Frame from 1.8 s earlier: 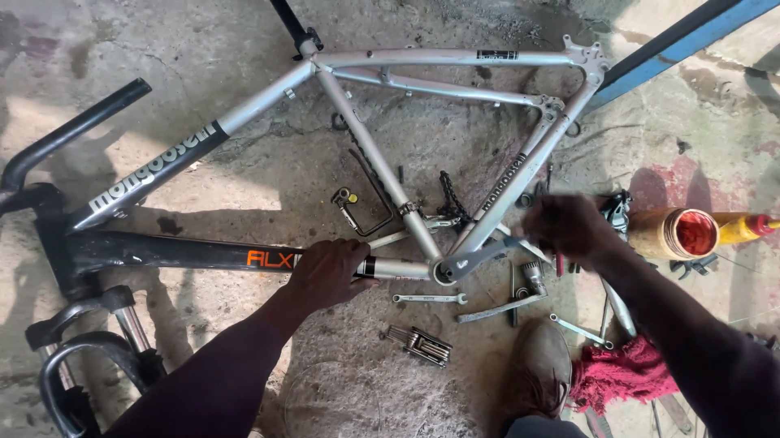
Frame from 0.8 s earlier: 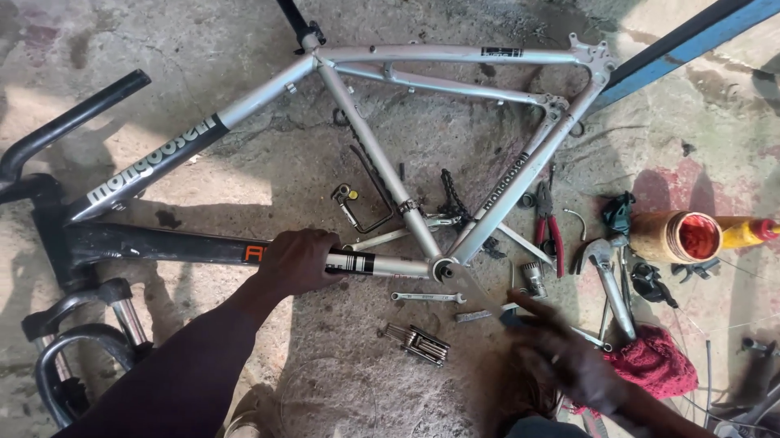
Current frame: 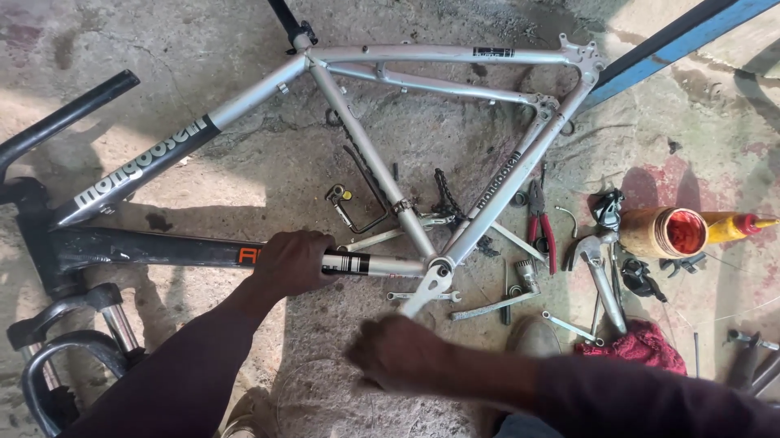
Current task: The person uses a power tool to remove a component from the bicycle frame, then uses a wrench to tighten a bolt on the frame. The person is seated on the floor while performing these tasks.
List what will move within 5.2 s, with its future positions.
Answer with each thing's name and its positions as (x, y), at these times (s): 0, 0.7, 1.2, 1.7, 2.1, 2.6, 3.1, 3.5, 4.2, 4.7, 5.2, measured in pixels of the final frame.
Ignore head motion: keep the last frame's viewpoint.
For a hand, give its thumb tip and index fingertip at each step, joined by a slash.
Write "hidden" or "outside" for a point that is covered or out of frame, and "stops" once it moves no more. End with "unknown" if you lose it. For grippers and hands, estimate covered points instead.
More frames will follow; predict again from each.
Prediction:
flat wrench with blue handle: (409, 309) (487, 241) (404, 318) (491, 259) (381, 203) (487, 297) (436, 218) (415, 325) (460, 337) stops
steel claw hammer: (602, 282) (602, 282) (602, 282) (602, 282) (602, 282) (602, 282) (602, 282) (602, 282) (602, 282) (625, 285) (581, 292)
red knitted rag: (636, 348) (636, 348) (636, 348) (636, 348) (636, 348) (636, 348) (636, 348) (636, 348) (636, 348) (610, 379) (556, 336)
right hand: (361, 374)/(373, 354) (484, 271)/(502, 213) (374, 384)/(398, 328) (498, 281)/(509, 236) (354, 258)/(378, 197) (486, 341)/(482, 295) (406, 230)/(431, 166) (399, 357)/(414, 331) (585, 281)/(604, 269) (611, 267)/(610, 278) (552, 243)/(545, 261)

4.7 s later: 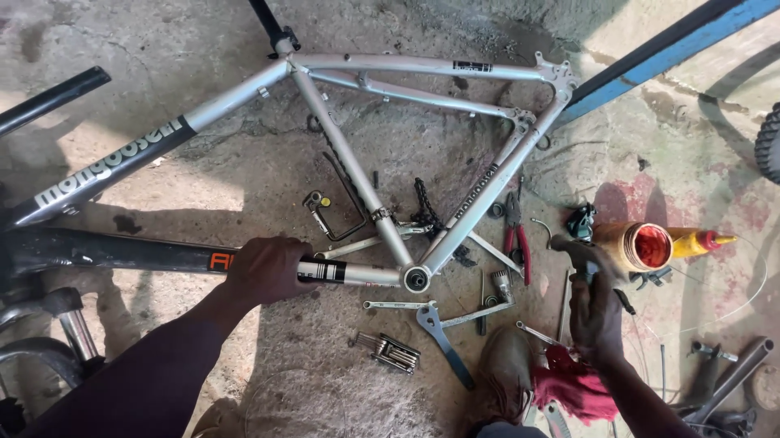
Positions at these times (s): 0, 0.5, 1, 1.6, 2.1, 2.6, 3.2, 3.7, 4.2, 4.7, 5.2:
steel claw hammer: (590, 292) (547, 297) (501, 334) (460, 365) (437, 352) (475, 276) (519, 292) (565, 282) stops
red knitted rag: (575, 383) (526, 340) (532, 316) stops
right hand: (580, 275)/(579, 286) (525, 251)/(518, 269) (472, 299)/(474, 308) (423, 368)/(415, 339) (415, 347)/(417, 326) (457, 273)/(456, 272) (493, 254)/(492, 284) (543, 268)/(559, 285) (419, 311)/(434, 298) (410, 283)/(426, 288) (410, 286)/(426, 291)

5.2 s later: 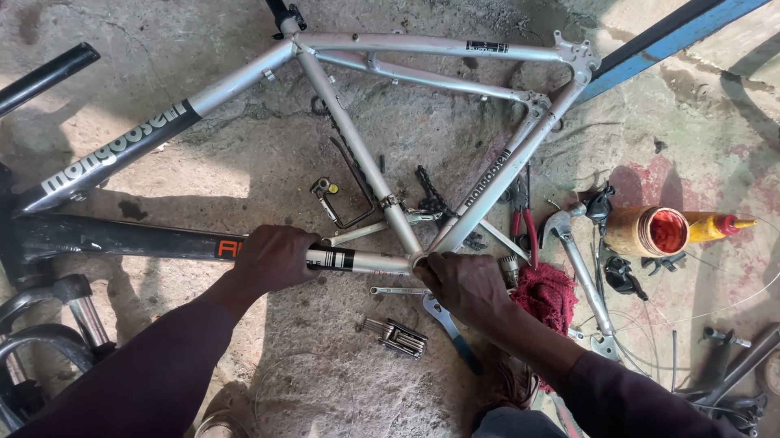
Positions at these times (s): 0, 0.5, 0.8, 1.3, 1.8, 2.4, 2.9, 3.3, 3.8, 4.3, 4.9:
red knitted rag: (545, 301) (545, 301) (545, 301) (545, 301) (545, 301) (545, 301) (545, 301) (545, 301) (545, 301) (545, 301) (573, 321)
right hand: (421, 272)/(438, 277) (424, 273)/(428, 265) (425, 273)/(427, 265) (424, 273)/(426, 266) (426, 274)/(432, 265) (419, 267)/(430, 269) (431, 279)/(438, 257) (428, 281)/(428, 260) (420, 267)/(437, 272) (420, 270)/(438, 273) (518, 306)/(538, 305)

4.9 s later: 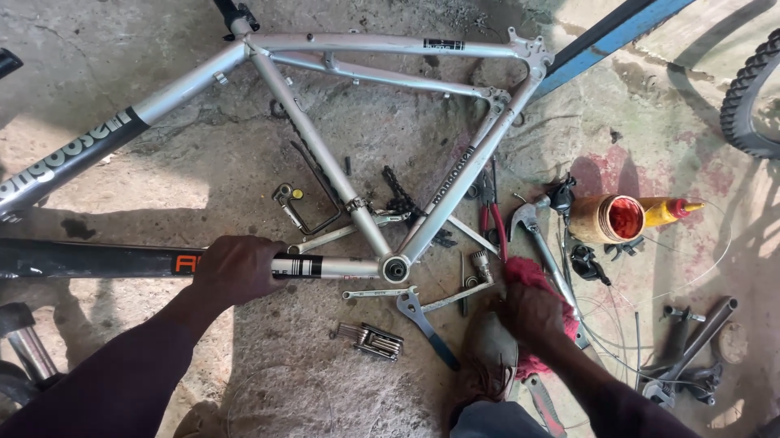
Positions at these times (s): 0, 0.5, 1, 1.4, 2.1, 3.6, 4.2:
metal socket tool with flat handle: (461, 294) (482, 290) (233, 363) (78, 428) (124, 391) (450, 308) (261, 332)
left hand: (285, 281)/(281, 258) (283, 279)/(280, 258) (274, 278)/(271, 263) (274, 277)/(269, 263) (272, 274)/(265, 262) (399, 273)/(400, 267) (356, 288)/(355, 262)
right hand: (489, 300)/(509, 297) (473, 270)/(494, 269) (411, 293)/(423, 274) (395, 284)/(396, 271) (393, 281)/(399, 266) (437, 270)/(442, 255) (408, 285)/(399, 264)

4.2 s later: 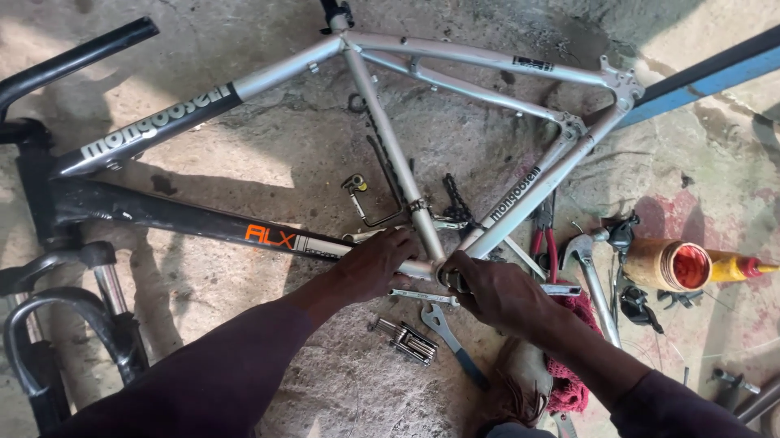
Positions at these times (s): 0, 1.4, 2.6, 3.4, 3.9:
metal socket tool with flat handle: (512, 285) (531, 331) (502, 284) (515, 275) (514, 273)
left hand: (407, 286)/(410, 261) (445, 274)/(455, 270) (463, 281)/(445, 275) (410, 284)/(403, 256) (411, 284)/(403, 256)
right hand: (460, 293)/(455, 271) (514, 283)/(514, 272) (483, 285)/(489, 265) (460, 290)/(458, 270) (453, 290)/(447, 261)

